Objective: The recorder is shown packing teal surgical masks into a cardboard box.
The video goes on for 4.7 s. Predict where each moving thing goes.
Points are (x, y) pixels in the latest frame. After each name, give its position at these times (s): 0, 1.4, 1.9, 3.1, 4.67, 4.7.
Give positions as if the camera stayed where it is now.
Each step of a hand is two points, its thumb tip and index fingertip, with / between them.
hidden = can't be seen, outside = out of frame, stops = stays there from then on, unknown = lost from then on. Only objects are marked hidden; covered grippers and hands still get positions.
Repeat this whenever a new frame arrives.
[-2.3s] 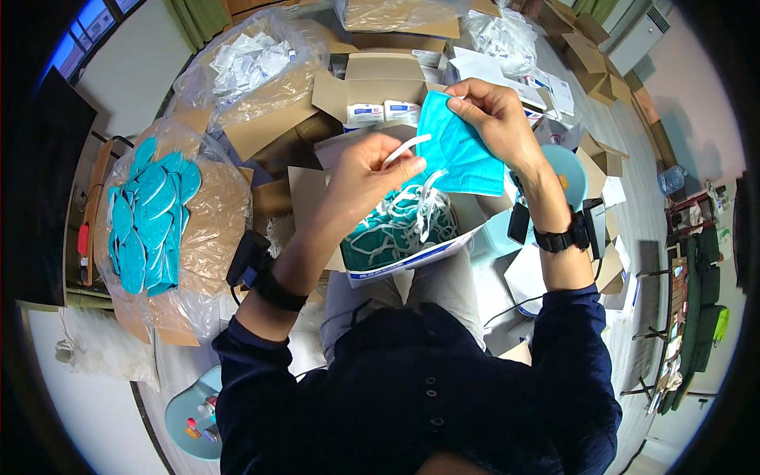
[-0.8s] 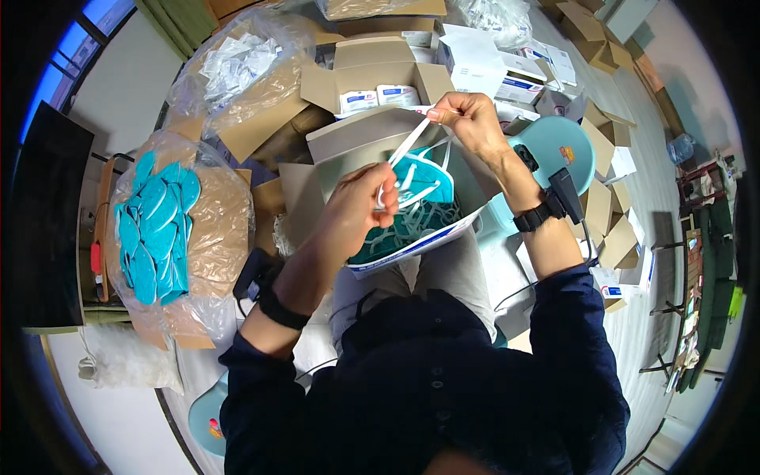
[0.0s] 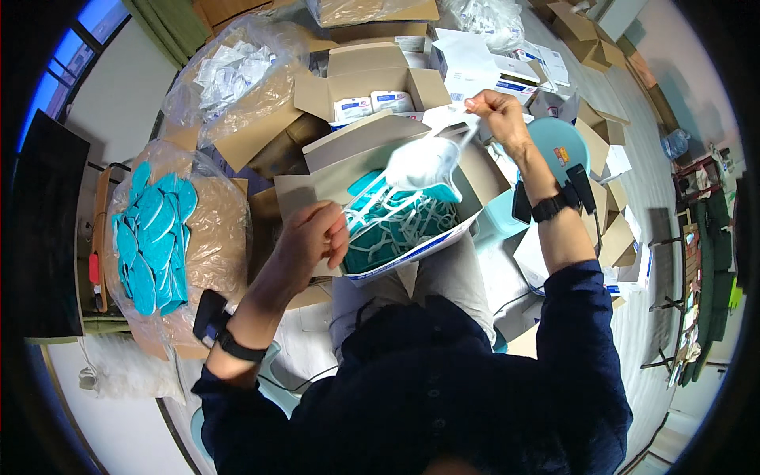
teal mask with white straps: (423, 163) (384, 169) (391, 160) (388, 142) (229, 188) (217, 184)
left hand: (340, 204)/(334, 231) (386, 176)/(382, 178) (376, 185)/(362, 190) (369, 159)/(362, 156) (230, 200)/(231, 201) (204, 206)/(205, 206)
right hand: (460, 103)/(462, 111) (393, 180)/(402, 178) (430, 140)/(435, 144) (417, 129)/(417, 137) (424, 169)/(434, 175) (426, 172)/(437, 177)

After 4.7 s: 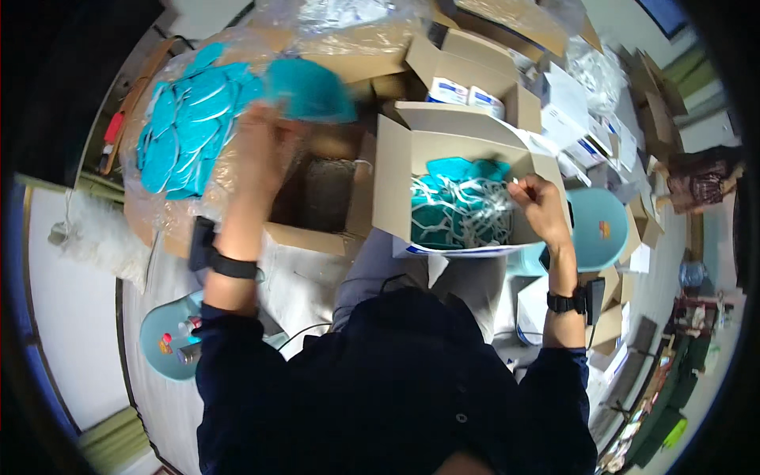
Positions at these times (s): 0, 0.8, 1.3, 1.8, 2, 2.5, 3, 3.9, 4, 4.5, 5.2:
teal mask with white straps: hidden hidden (527, 130) (545, 137) (548, 135) (569, 164) (474, 198) (544, 193) (515, 175) (515, 185) (509, 162)
left hand: (283, 105)/(282, 106) (453, 156)/(454, 144) (496, 140)/(495, 134) (514, 148)/(510, 149) (532, 159)/(529, 161) (526, 142)/(518, 155) (507, 155)/(504, 174) (495, 185)/(480, 210) (495, 177)/(482, 196) (495, 171)/(482, 175) (492, 183)/(488, 182)
right hand: (510, 184)/(516, 193) (462, 170)/(459, 161) (540, 113)/(545, 107) (556, 117)/(559, 115) (560, 115)/(563, 112) (554, 145)/(557, 144) (516, 172)/(500, 169) (608, 151)/(609, 151) (599, 132)/(597, 136) (556, 122)/(555, 153) (513, 184)/(521, 177)

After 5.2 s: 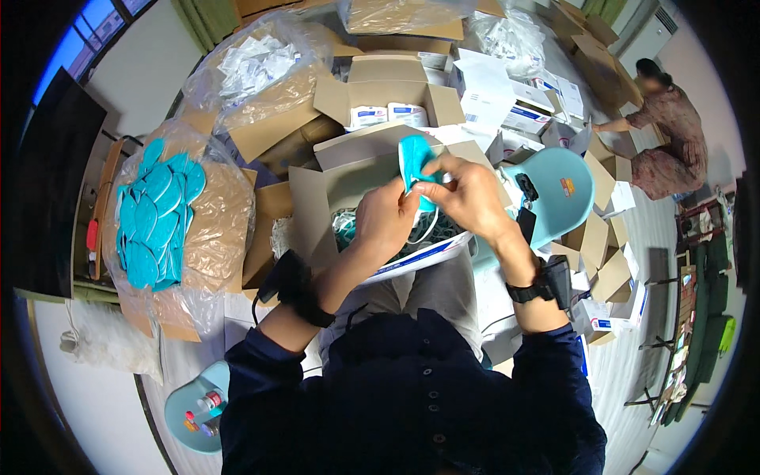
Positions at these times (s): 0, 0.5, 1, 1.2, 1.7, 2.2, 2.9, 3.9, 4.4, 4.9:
teal mask with white straps: (417, 166) (415, 182) (402, 161) (413, 160) (409, 183) (413, 195) (384, 182) hidden hidden hidden
bunch of white elastic straps: hidden hidden hidden hidden hidden hidden (407, 173) (344, 144) (350, 196) hidden
left hand: (410, 192)/(408, 192) (409, 216)/(403, 215) (414, 200)/(415, 191) (386, 202)/(385, 166) (408, 183)/(398, 174) (387, 162)/(382, 171) (371, 154)/(370, 161) (359, 170)/(367, 179) (355, 201)/(359, 201) (379, 214)/(366, 181)
right hand: (422, 187)/(431, 176) (451, 138)/(461, 146) (423, 178)/(425, 182) (444, 166)/(442, 177) (417, 183)/(421, 189) (465, 162)/(457, 173) (401, 164)/(395, 172) (350, 103)/(337, 128) (422, 235)/(415, 202) (439, 182)/(430, 174)

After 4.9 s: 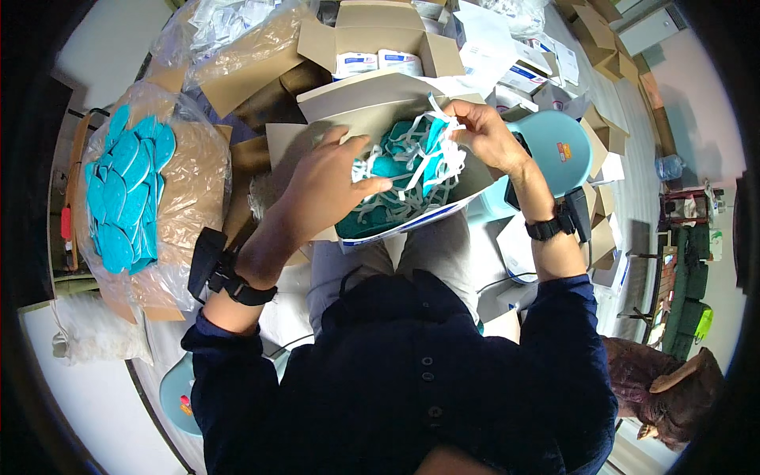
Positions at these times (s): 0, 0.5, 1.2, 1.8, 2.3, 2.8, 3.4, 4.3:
teal mask with white straps: hidden (389, 109) (509, 50) (496, 53) (489, 46) (508, 55) (408, 197) (388, 157)
left hand: (381, 174)/(366, 136) (374, 100)/(366, 97) (458, 91)/(438, 73) (457, 85)/(443, 82) (478, 104)/(474, 97) (479, 127)/(480, 136) (429, 107)/(443, 145) (464, 140)/(461, 156)
right hand: (446, 139)/(437, 130) (462, 157)/(444, 135) (524, 69)/(508, 84) (514, 69)/(501, 93) (510, 67)/(489, 82) (506, 70)/(494, 85) (447, 116)/(423, 106) (462, 125)/(464, 135)

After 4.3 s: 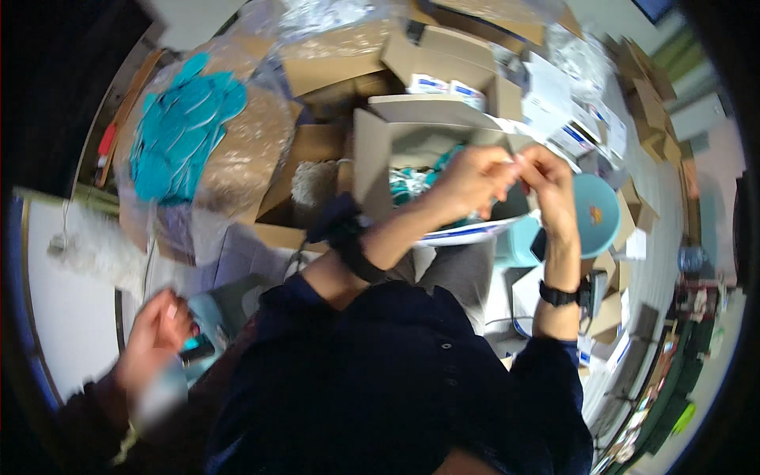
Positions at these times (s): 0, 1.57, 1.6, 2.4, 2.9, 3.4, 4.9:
teal mask with white straps: (449, 166) (497, 167) (495, 166) (524, 188) (524, 188) (524, 188) hidden
left hand: (514, 169)/(509, 183) (486, 201)/(493, 208) (483, 200)/(494, 205) (464, 177)/(460, 183) (440, 164)/(433, 160) (441, 173)/(441, 168) (506, 144)/(505, 146)
right hand: (515, 158)/(514, 167) (559, 159)/(547, 163) (555, 157)/(540, 160) (487, 212)/(497, 215) (480, 234)/(496, 237) (462, 250)/(482, 251) (559, 131)/(548, 135)

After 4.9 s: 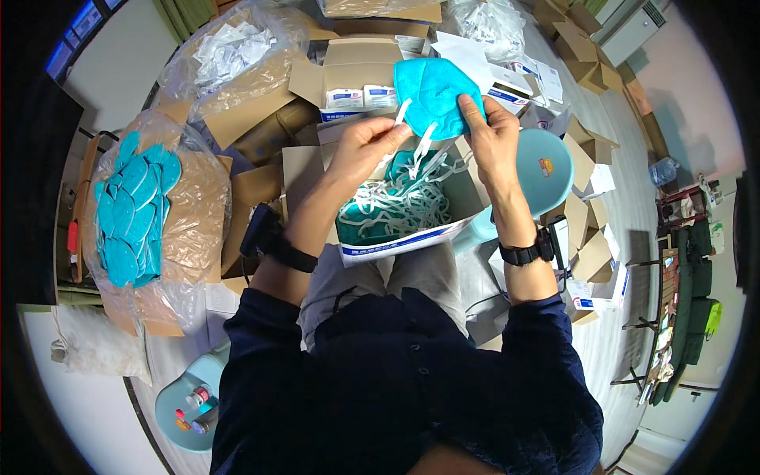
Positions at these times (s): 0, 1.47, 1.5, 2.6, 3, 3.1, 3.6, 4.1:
teal mask with white straps: (436, 97) (413, 178) (412, 180) (434, 162) (449, 150) (443, 143) (453, 181) (468, 177)
left hand: (408, 133)/(410, 135) (400, 150)/(404, 171) (403, 149)/(409, 170) (409, 158)/(409, 181) (387, 158)/(400, 164) (389, 152)/(401, 151) (393, 164)/(388, 152) (394, 114)/(388, 105)
right hand: (459, 99)/(451, 107) (437, 135)/(423, 146) (439, 132)/(424, 142) (448, 91)/(447, 83) (469, 80)/(463, 85) (485, 84)/(473, 93) (471, 143)/(476, 166) (456, 154)/(464, 154)

